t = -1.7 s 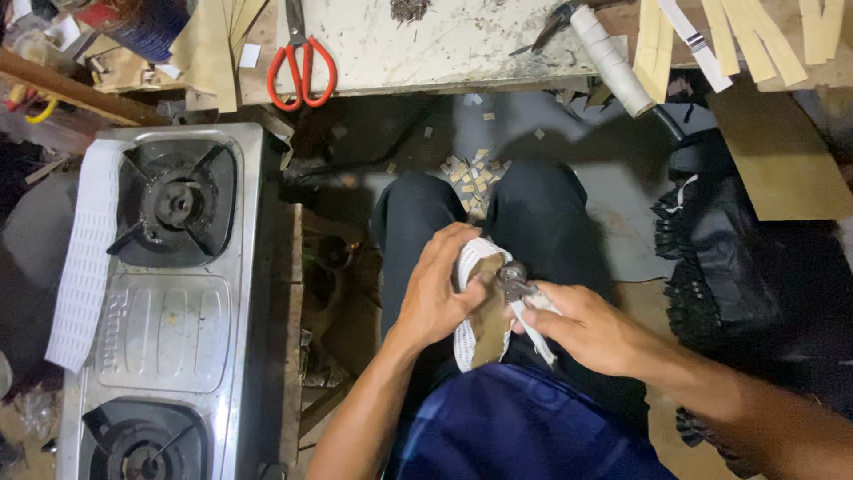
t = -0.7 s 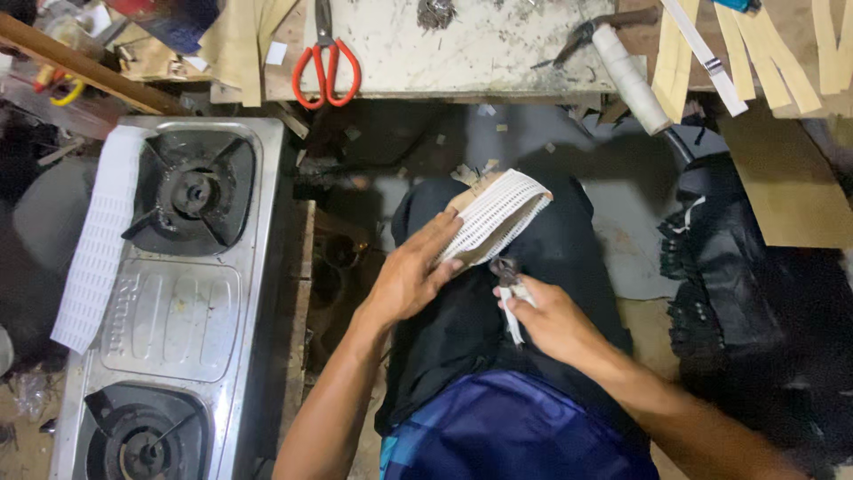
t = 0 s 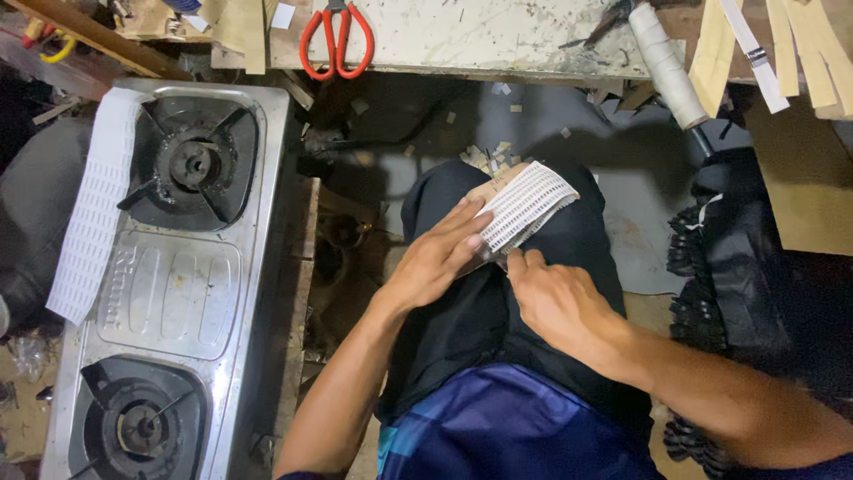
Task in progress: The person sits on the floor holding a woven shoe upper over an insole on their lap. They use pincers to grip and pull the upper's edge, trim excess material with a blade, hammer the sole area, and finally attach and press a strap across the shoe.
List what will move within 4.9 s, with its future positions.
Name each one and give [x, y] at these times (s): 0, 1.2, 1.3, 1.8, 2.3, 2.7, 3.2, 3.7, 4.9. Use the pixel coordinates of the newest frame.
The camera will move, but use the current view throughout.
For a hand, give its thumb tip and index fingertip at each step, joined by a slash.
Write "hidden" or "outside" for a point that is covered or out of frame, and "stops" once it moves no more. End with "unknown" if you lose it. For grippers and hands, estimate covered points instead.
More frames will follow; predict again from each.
pincers with white-wrapped handles: [513, 264] [564, 226] [585, 235] [548, 231] [504, 282] [502, 264] [542, 275] [536, 256] [513, 284]
left hand: [475, 243]/[488, 213] [517, 224]/[520, 185] [516, 225]/[521, 185] [495, 248]/[510, 193] [469, 272]/[477, 223] [471, 254]/[480, 215] [475, 264]/[486, 207] [472, 262]/[484, 204] [455, 260]/[451, 224]
right hand: [525, 284]/[518, 256] [563, 242]/[566, 225] [557, 233]/[570, 222] [547, 248]/[559, 251] [513, 299]/[498, 272] [521, 290]/[507, 251] [515, 274]/[520, 258] [525, 264]/[535, 257] [512, 302]/[505, 281]

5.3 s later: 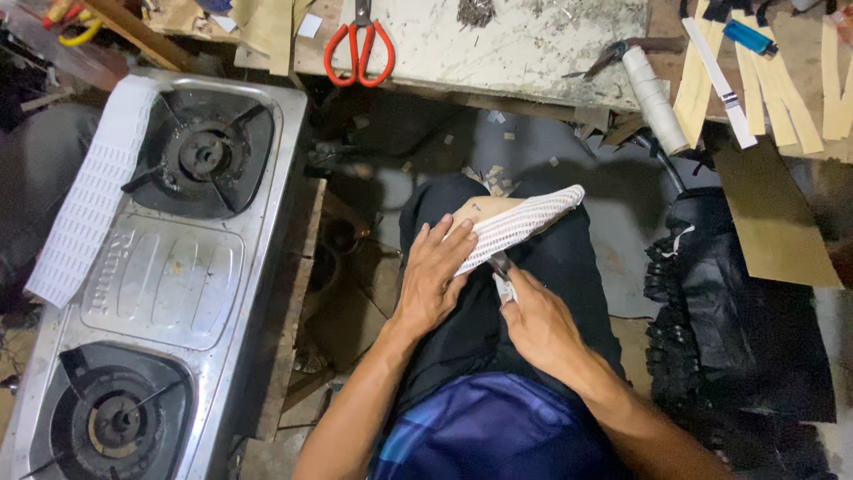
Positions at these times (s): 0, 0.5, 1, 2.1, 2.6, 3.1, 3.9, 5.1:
pincers with white-wrapped handles: [505, 281] [486, 304] [494, 298] [502, 315] [476, 304] [499, 288] [544, 52] [502, 291]
left hand: [463, 278]/[475, 237] [459, 283]/[475, 238] [447, 275]/[467, 232] [445, 273]/[462, 231] [452, 280]/[467, 237] [452, 270]/[466, 231] [459, 272]/[472, 234] [479, 274]/[491, 237]
right hand: [510, 300]/[502, 257] [487, 312]/[473, 297] [499, 309]/[490, 288] [520, 323]/[497, 291] [477, 311]/[462, 298] [506, 306]/[485, 270] [536, 66]/[542, 52] [509, 312]/[511, 278]

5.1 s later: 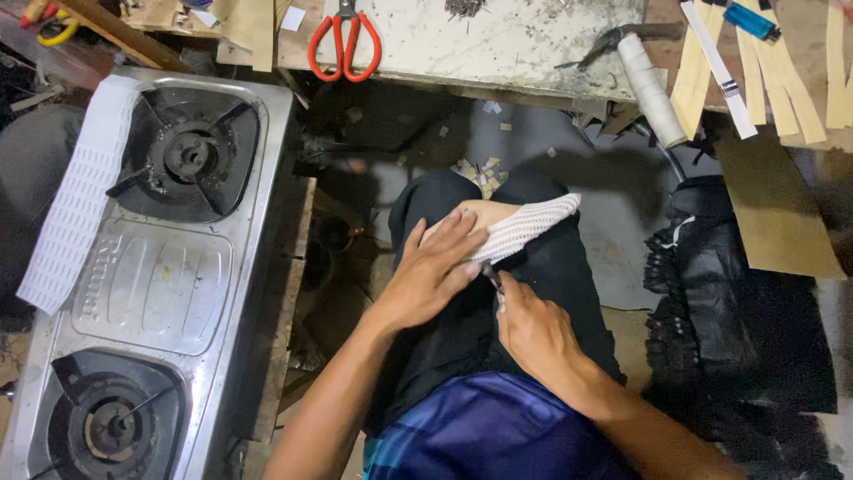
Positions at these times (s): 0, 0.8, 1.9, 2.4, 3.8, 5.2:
white woven shoe on a last: [498, 231] [512, 232] [515, 229] [514, 223] [501, 223] [530, 321]
pincers with white-wrapped handles: [497, 287] [531, 280] [572, 273] [539, 248] [528, 292] [554, 304]
left hand: [473, 271]/[485, 233] [479, 267]/[498, 226] [510, 243]/[522, 198] [503, 236]/[514, 186] [439, 260]/[446, 257] [525, 287]/[534, 241]
right hand: [505, 308]/[507, 274] [533, 299]/[528, 259] [562, 280]/[560, 260] [533, 258]/[545, 261] [509, 296]/[508, 282] [555, 317]/[534, 308]

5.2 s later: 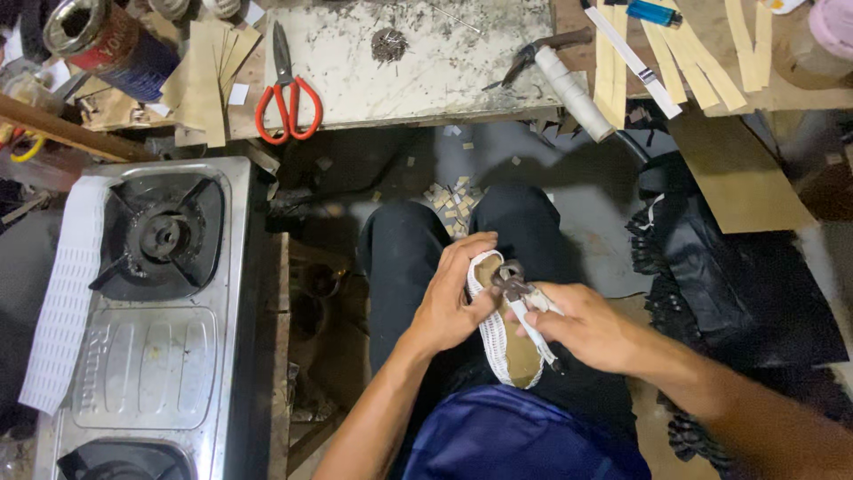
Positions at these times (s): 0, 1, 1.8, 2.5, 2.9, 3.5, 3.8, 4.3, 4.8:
white woven shoe on a last: [504, 323] [508, 326] [506, 322] [524, 316] [524, 315] [523, 319] [527, 323] stops
pincers with white-wrapped handles: [525, 301] [544, 305] [530, 305] [535, 282] [564, 300] [555, 290] [565, 291] [557, 302] [560, 315]
left hand: [494, 291]/[492, 246] [489, 270]/[501, 267] [500, 296]/[499, 242] [533, 298]/[524, 221] [526, 284]/[526, 228] [525, 276]/[531, 230] [533, 281]/[536, 235] [520, 282]/[533, 250] [518, 286]/[532, 254]
right hand: [528, 314]/[508, 309] [540, 325]/[543, 326] [531, 317]/[542, 330] [579, 299]/[545, 261] [572, 322]/[556, 275] [570, 316]/[553, 258] [576, 319]/[562, 263] [562, 322]/[555, 266] [561, 335]/[553, 282]

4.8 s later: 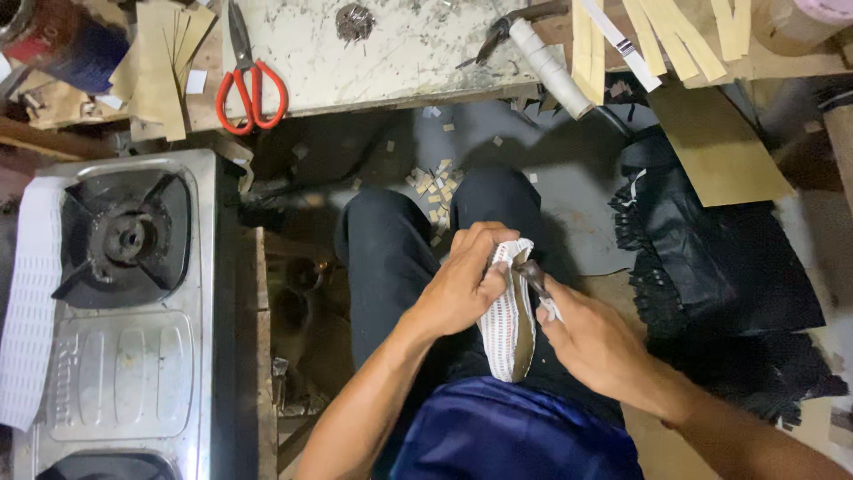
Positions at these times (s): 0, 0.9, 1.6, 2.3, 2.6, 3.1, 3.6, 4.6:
white woven shoe on a last: [507, 312] [510, 320] [499, 309] [471, 300] [410, 233] [412, 244] [412, 248] [404, 252]
pincers with white-wrapped handles: [544, 296] [530, 310] [601, 360] [502, 297] [448, 261] [457, 256] [457, 268] [439, 269]
left hand: [500, 269]/[512, 236] [494, 281]/[512, 253] [475, 246]/[492, 240] [428, 237]/[450, 233] [389, 235]/[384, 207] [400, 262]/[399, 236] [400, 270]/[400, 248] [390, 275]/[389, 252]
right hand: [545, 316]/[536, 263] [539, 337]/[536, 280] [566, 355]/[556, 314] [498, 307]/[507, 296] [453, 280]/[451, 282] [471, 265]/[442, 249] [470, 283]/[469, 279] [475, 286]/[427, 246]

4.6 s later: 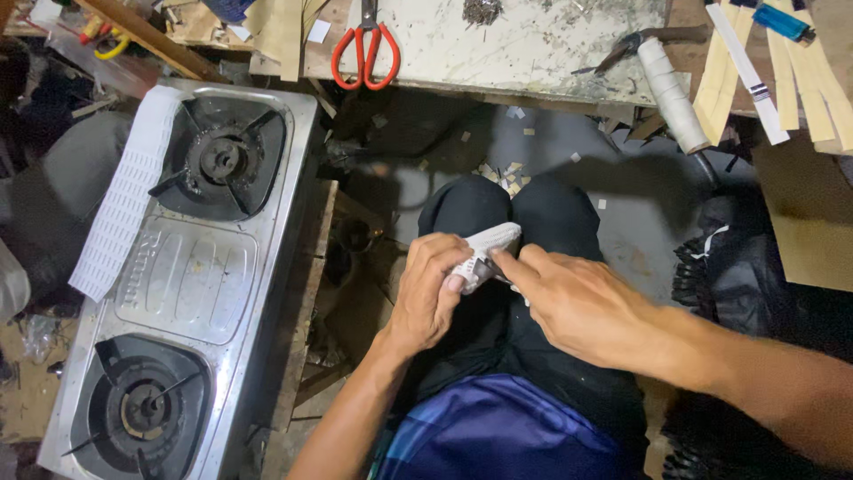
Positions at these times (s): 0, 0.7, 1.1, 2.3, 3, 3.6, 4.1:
white woven shoe on a last: [482, 255] [485, 252] [481, 252] [481, 264] [479, 264] [500, 243] [520, 237]
pincers with white-wrapped handles: [513, 281] [493, 293] [478, 295] [477, 317] [473, 321] [563, 355] [563, 355]
left hand: [462, 274]/[468, 251] [458, 268]/[459, 239] [448, 269]/[449, 240] [453, 300]/[467, 263] [450, 296]/[459, 267] [436, 244]/[451, 229] [457, 240]/[472, 229]
right hand: [540, 307]/[501, 254] [509, 317]/[494, 261] [489, 314]/[480, 262] [479, 335]/[478, 302] [470, 332]/[476, 331] [492, 293]/[494, 267] [472, 253]/[461, 241]

